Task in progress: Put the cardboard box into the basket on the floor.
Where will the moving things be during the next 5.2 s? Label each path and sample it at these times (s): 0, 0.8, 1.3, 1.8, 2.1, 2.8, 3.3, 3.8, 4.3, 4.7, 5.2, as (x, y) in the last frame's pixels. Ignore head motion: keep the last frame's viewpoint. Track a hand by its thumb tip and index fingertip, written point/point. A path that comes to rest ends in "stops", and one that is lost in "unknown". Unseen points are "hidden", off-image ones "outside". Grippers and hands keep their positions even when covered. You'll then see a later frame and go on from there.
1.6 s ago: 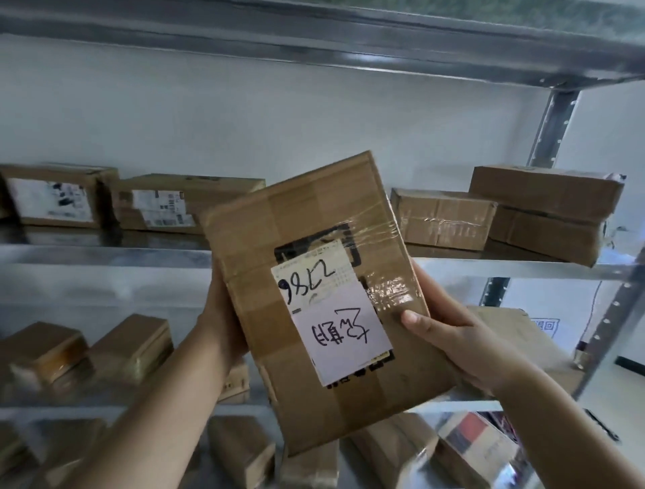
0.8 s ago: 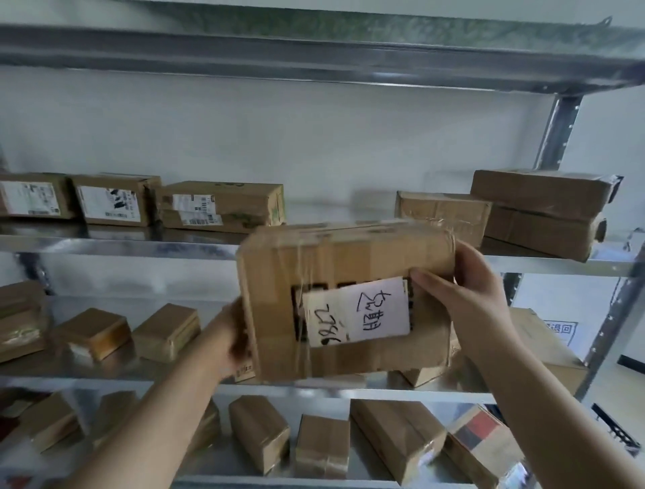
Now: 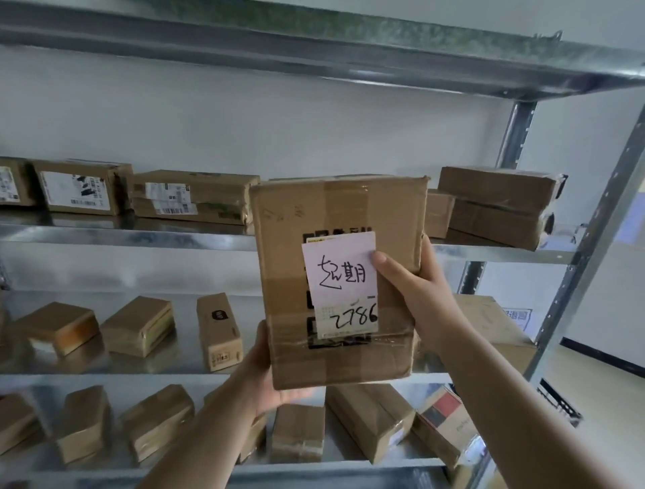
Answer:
cardboard box labeled 2786: (340, 280) outside outside (612, 395) (575, 369) (499, 372) (501, 376) (488, 398) (486, 397) (493, 391) (493, 391)
left hand: (280, 312)/(311, 327) (424, 436)/(452, 462) (614, 432)/(612, 459) (585, 385)/(568, 388) (556, 365)/(546, 368) (490, 374)/(474, 373) (488, 375)/(472, 371) (482, 402)/(460, 395) (486, 407)/(465, 398) (519, 384)/(501, 366) (585, 388)/(563, 361)
right hand: (374, 261)/(387, 226) (532, 467)/(516, 463) outside (638, 392)/(628, 387) (595, 375)/(584, 366) (516, 380)/(506, 371) (515, 382)/(506, 376) (501, 401)/(496, 401) (500, 404)/(496, 403) (530, 391)/(525, 378) (583, 382)/(581, 362)

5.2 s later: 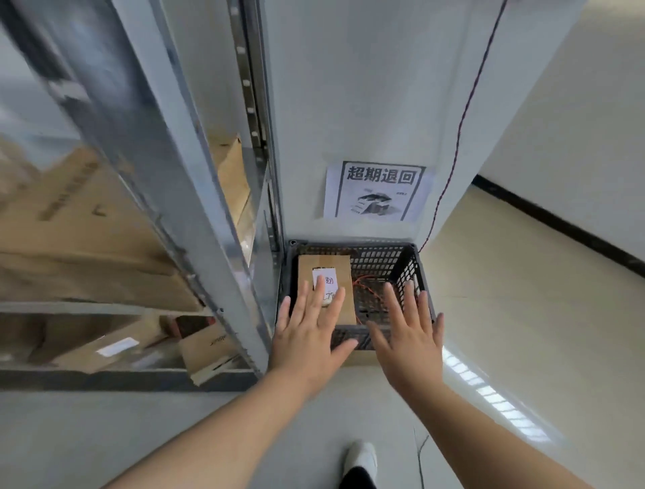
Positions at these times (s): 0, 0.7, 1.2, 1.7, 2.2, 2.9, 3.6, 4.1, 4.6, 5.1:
right hand: (371, 318)/(392, 281) (167, 303)/(188, 62) unknown

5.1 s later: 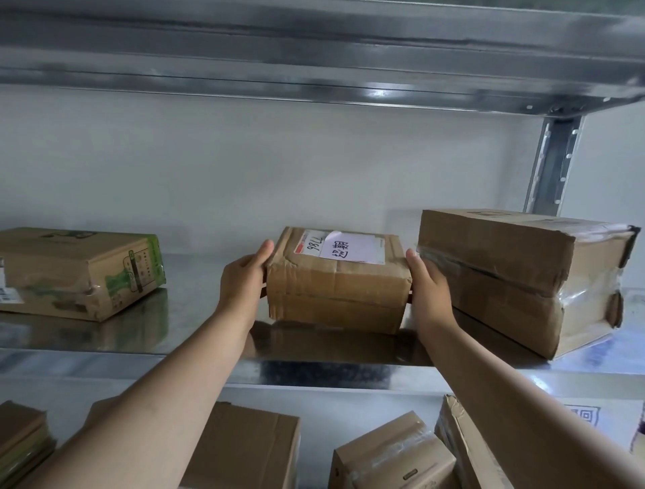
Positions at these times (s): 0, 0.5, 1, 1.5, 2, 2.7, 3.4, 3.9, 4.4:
small cardboard box labeled 7786: (339, 279) (337, 258) (336, 246) (328, 249) (362, 265) outside outside outside outside
left hand: (270, 239)/(279, 264) (285, 234)/(278, 247) (268, 233)/(241, 216) (305, 248)/(291, 226) (338, 275)/(309, 234) outside outside outside outside
right hand: (409, 251)/(393, 264) (391, 251)/(416, 224) (394, 261)/(402, 247) (344, 289)/(355, 268) (382, 249)/(379, 236) outside outside outside outside

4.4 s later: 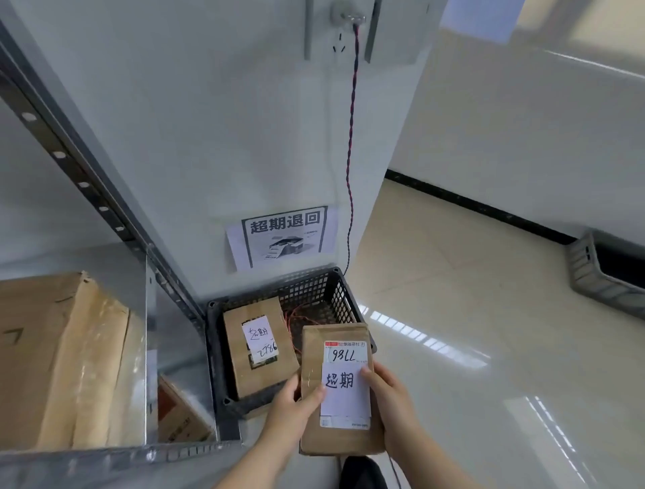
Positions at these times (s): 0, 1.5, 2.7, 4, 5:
small cardboard box labeled 7786: (341, 389) (316, 328) (322, 318) (322, 318) hidden
left hand: (325, 385)/(321, 372) (306, 333)/(295, 322) (303, 310)/(292, 293) outside unknown
right hand: (360, 372)/(352, 362) (326, 317)/(319, 315) (319, 313)/(318, 288) outside/(478, 399) unknown

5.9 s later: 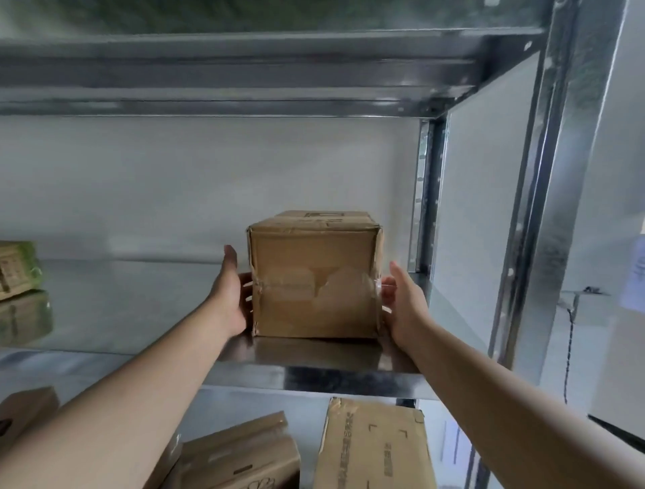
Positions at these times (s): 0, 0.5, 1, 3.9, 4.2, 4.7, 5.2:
large cardboard box with fragile print, labeled 1786: (315, 275) (318, 271) (307, 224) (318, 259) (304, 225) (308, 219) (311, 226)
left hand: (234, 241)/(269, 275) (258, 271)/(275, 276) (253, 241)/(259, 257) (251, 267)/(271, 269) (242, 255)/(252, 271) (240, 232)/(268, 236) (217, 236)/(265, 242)
right hand: (385, 264)/(377, 285) (370, 261)/(355, 271) (366, 277)/(357, 252) (380, 266)/(363, 266) (370, 266)/(367, 245) (371, 269)/(373, 264) (401, 247)/(393, 267)

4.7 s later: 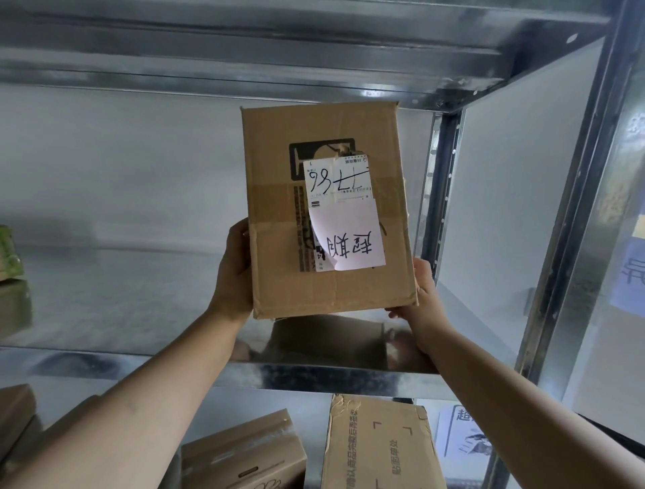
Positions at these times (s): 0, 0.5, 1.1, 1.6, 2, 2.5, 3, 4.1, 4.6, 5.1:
large cardboard box with fragile print, labeled 1786: (329, 210) (331, 218) (308, 213) (276, 214) (275, 232) (310, 259) (314, 272) (321, 222) (364, 258) outside
left hand: (259, 221)/(283, 227) (229, 226)/(278, 233) (212, 217)/(178, 201) (188, 218)/(155, 208) (158, 228)/(176, 261) (245, 277)/(241, 305) (324, 178)/(287, 150) (265, 204)/(265, 214) (318, 261)/(284, 224) outside/(313, 421)
right hand: (391, 264)/(392, 260) (428, 242)/(410, 263) (409, 245)/(404, 243) (355, 289)/(359, 257) (353, 289)/(360, 245) (378, 274)/(384, 218) (350, 270)/(383, 278) (345, 177)/(389, 198) (389, 230)/(436, 208) (497, 443)/(544, 358)

